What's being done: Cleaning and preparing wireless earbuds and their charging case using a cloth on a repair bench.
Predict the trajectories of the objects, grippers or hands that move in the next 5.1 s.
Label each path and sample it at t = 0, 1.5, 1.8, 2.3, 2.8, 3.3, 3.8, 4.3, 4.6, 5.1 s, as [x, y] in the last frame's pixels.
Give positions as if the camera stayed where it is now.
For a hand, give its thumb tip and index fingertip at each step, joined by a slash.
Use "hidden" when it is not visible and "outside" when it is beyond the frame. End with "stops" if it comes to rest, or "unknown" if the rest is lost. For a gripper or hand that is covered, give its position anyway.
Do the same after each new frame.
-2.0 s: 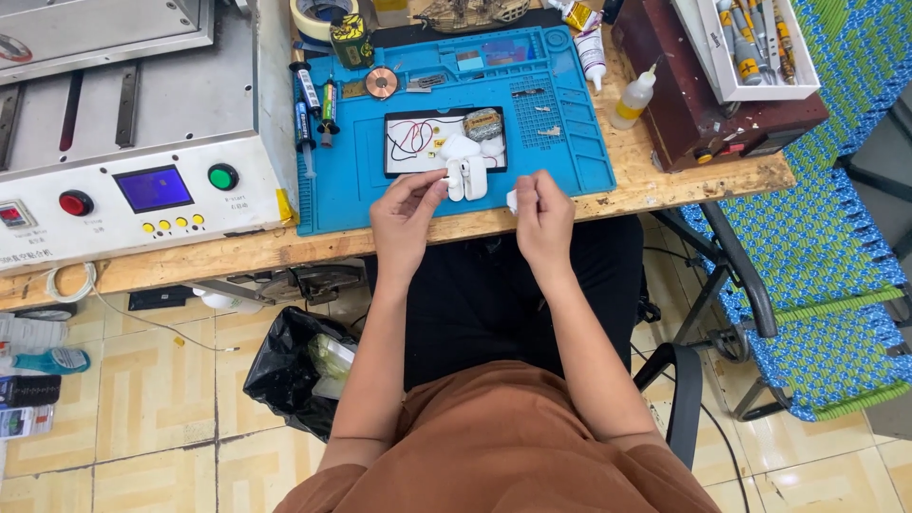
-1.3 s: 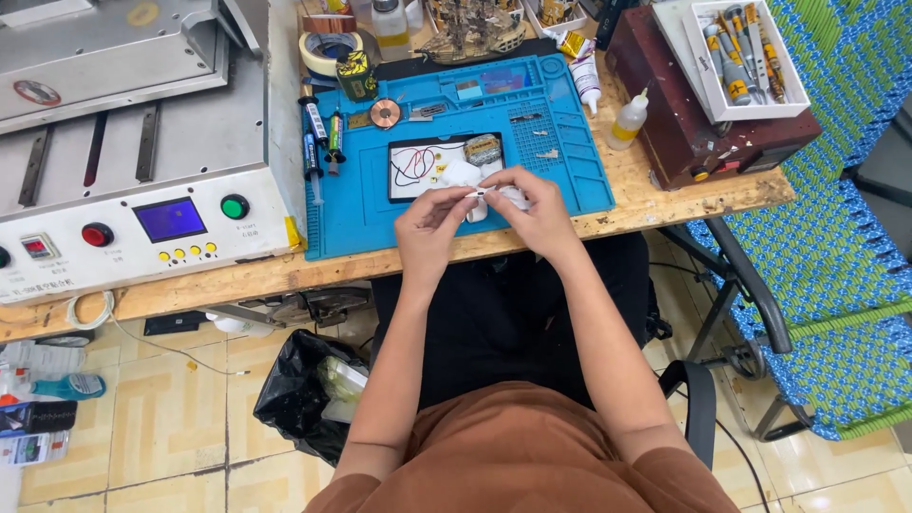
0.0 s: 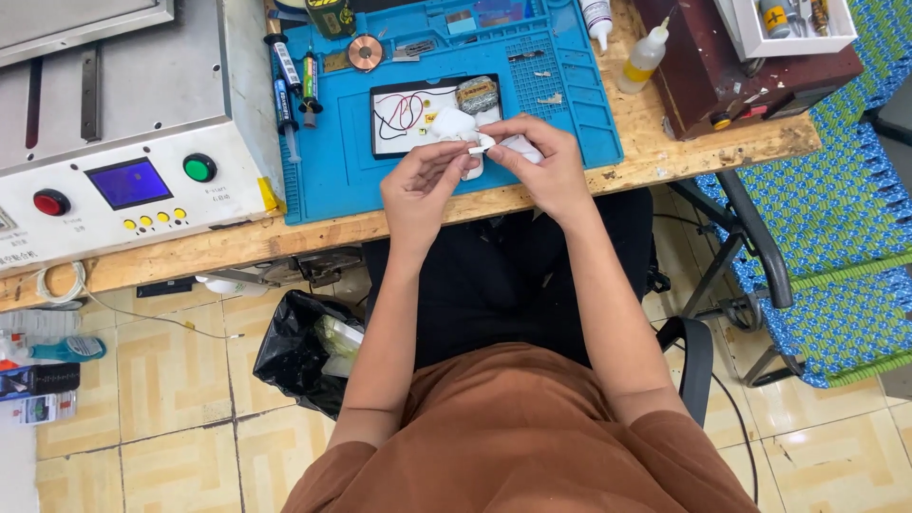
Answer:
white wireless earbud: [482, 144] [511, 295] [536, 194] [487, 138] [497, 136] stops
small white cleaning cloth: [522, 148] [541, 281] [581, 214] [523, 161] stops
left hand: [467, 158]/[464, 143] [501, 297]/[498, 284] [450, 260]/[453, 256] [468, 425]/[475, 432] [568, 504]/[591, 497] [564, 504]/[587, 505] [573, 506]/outside outside outside outside
right hand: [485, 151]/[483, 130] [512, 293]/[525, 292] [531, 196]/[543, 184] [490, 148]/[491, 132] [500, 140]/[503, 123] stops

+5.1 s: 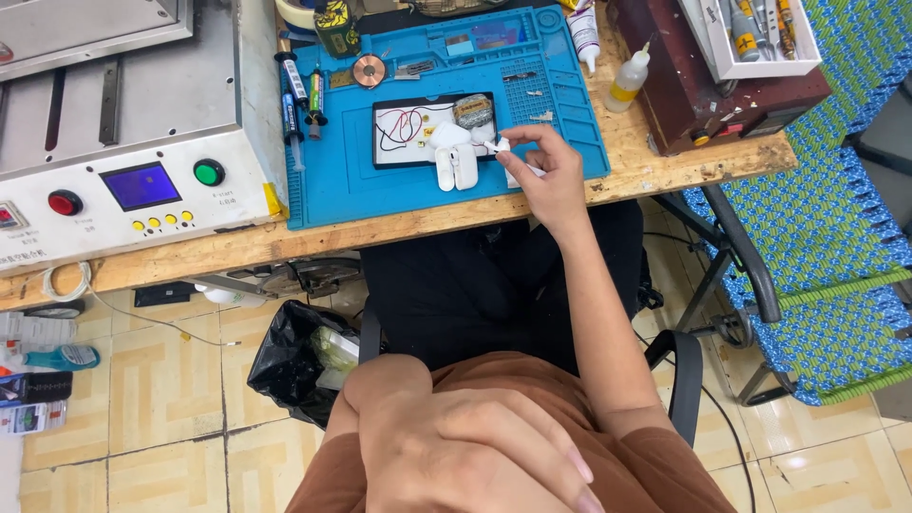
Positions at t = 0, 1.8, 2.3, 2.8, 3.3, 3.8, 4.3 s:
white wireless earbud: [499, 145] [511, 142] [496, 154] [478, 168] [475, 175] [465, 187] [466, 187]
small white cleaning cloth: [524, 174] [535, 171] [528, 183] [511, 186] [499, 183] [480, 182] [480, 180]
right hand: [500, 151]/[504, 134] [509, 149]/[514, 128] [508, 162]/[505, 144] [499, 157]/[492, 149] [511, 183]/[508, 162] [477, 182]/[483, 172] [472, 186]/[481, 174]

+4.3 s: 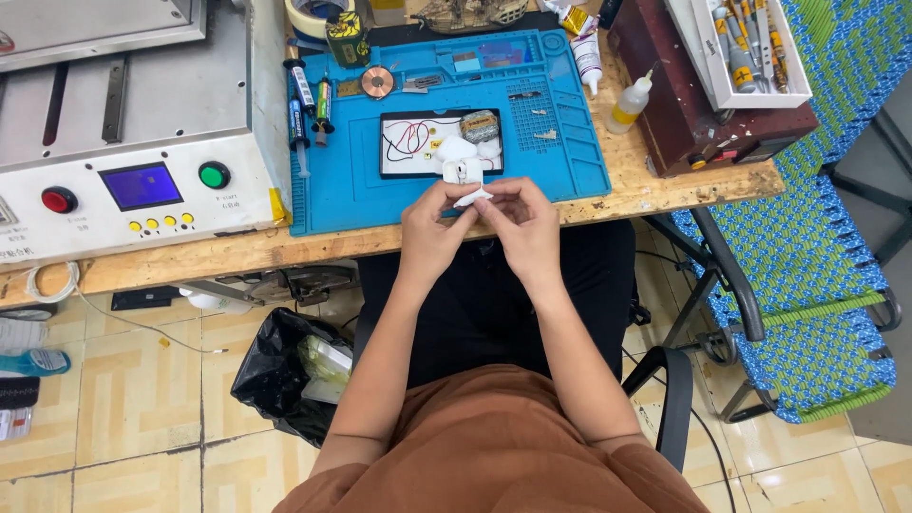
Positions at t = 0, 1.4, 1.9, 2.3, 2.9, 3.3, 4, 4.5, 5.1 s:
right hand: [473, 199]/[483, 188] [499, 192]/[494, 199] [482, 198]/[493, 181] stops

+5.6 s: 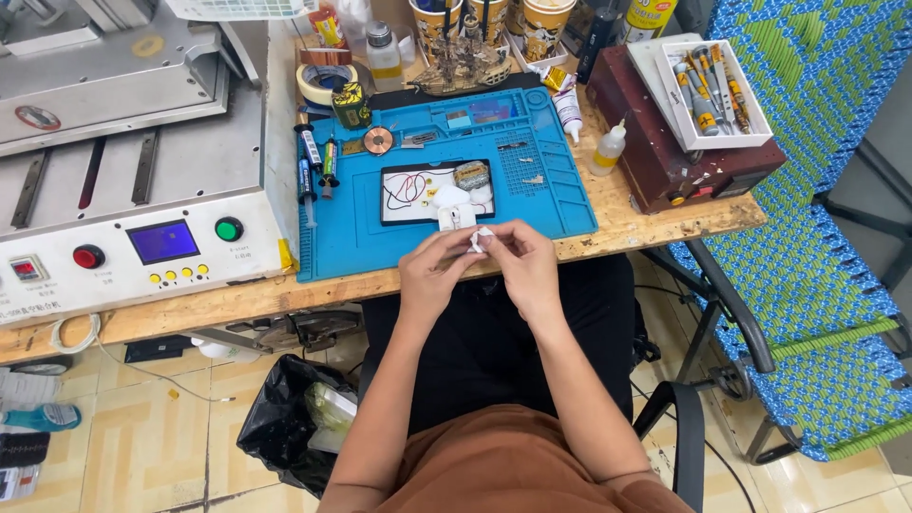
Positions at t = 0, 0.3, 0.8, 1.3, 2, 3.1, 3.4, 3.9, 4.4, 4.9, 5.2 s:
white wireless earbud: [476, 242] [474, 237] [473, 233] [471, 228] [469, 239] [456, 230] [446, 222] [442, 167] [469, 176] [479, 200] [481, 201]
small white cleaning cloth: [483, 235] [483, 234] [485, 233] [486, 229] [481, 237] [509, 221] [502, 230] stops
left hand: [488, 253]/[479, 227] [481, 252]/[473, 223] [474, 245]/[470, 227] [468, 242]/[464, 218] [464, 245]/[477, 221] [458, 239]/[470, 215] [456, 235]/[456, 209] [452, 181]/[438, 147] [466, 192]/[460, 171] [472, 206]/[480, 191] [471, 207]/[478, 196]
right hand: [482, 234]/[482, 226] [477, 236]/[480, 226] [479, 233]/[477, 221] [479, 228]/[478, 221] [469, 240]/[476, 232] [506, 217]/[508, 214] [513, 196]/[515, 196] [468, 165]/[454, 157] [470, 180]/[470, 164] [478, 205]/[480, 191] [475, 205]/[477, 190]

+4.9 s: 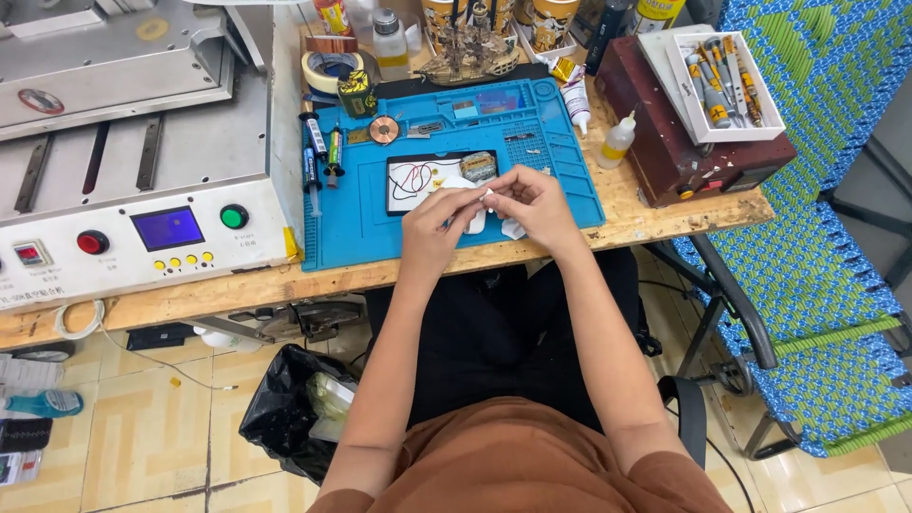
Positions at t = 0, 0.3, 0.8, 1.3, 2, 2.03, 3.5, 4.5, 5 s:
white wireless earbud: [486, 195] [488, 197] [485, 196] [487, 201] [486, 201] [486, 201] [486, 201] [499, 310] [508, 317]
white silicone ear tip: hidden hidden hidden hidden hidden hidden hidden [504, 306] [450, 294]
left hand: [479, 202]/[488, 186] [478, 202]/[486, 191] [477, 203]/[481, 193] [481, 206]/[482, 195] [476, 200]/[478, 196] [476, 200]/[478, 196] [482, 206]/[481, 190] [485, 301]/[490, 302] [447, 292]/[452, 288]
right hand: [485, 200]/[487, 187] [482, 201]/[484, 185] [485, 198]/[486, 184] [485, 202]/[486, 188] [484, 204]/[479, 192] [484, 204]/[479, 192] [486, 206]/[482, 187] [497, 312]/[492, 304] [514, 314]/[500, 305]

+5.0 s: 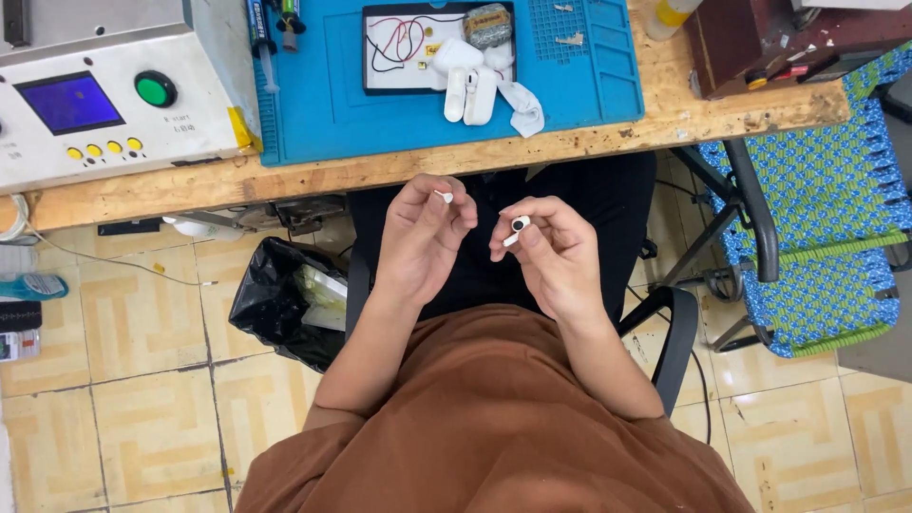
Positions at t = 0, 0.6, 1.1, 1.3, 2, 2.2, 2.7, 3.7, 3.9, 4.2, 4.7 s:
white wireless earbud: [516, 229] [500, 225] [495, 212] [494, 208] [529, 55] [527, 55] [533, 81] hidden hidden hidden hidden
white silicone ear tip: [446, 197] [394, 73] [400, 47] hidden hidden hidden hidden hidden hidden hidden hidden
white wireless earbud: hidden hidden hidden hidden [463, 84] [464, 86] [433, 78] [494, 66] stops
left hand: [443, 195]/[448, 190] [390, 80]/[392, 74] [393, 60]/[397, 40] [421, 73]/[421, 48] [466, 96]/[467, 72] [462, 95]/[467, 72] [433, 83]/[441, 58] [494, 77]/[489, 30] [494, 76]/[494, 44] [493, 73]/[492, 48] [490, 70]/[483, 43]
right hand: [524, 226]/[507, 215] [506, 223]/[489, 206] [498, 211]/[484, 195] [497, 207]/[488, 187] [527, 59]/[526, 38] [524, 58]/[523, 40] [531, 74]/[528, 66] [492, 80]/[492, 48] [495, 81]/[494, 43] [495, 79]/[495, 55] [502, 72]/[500, 53]

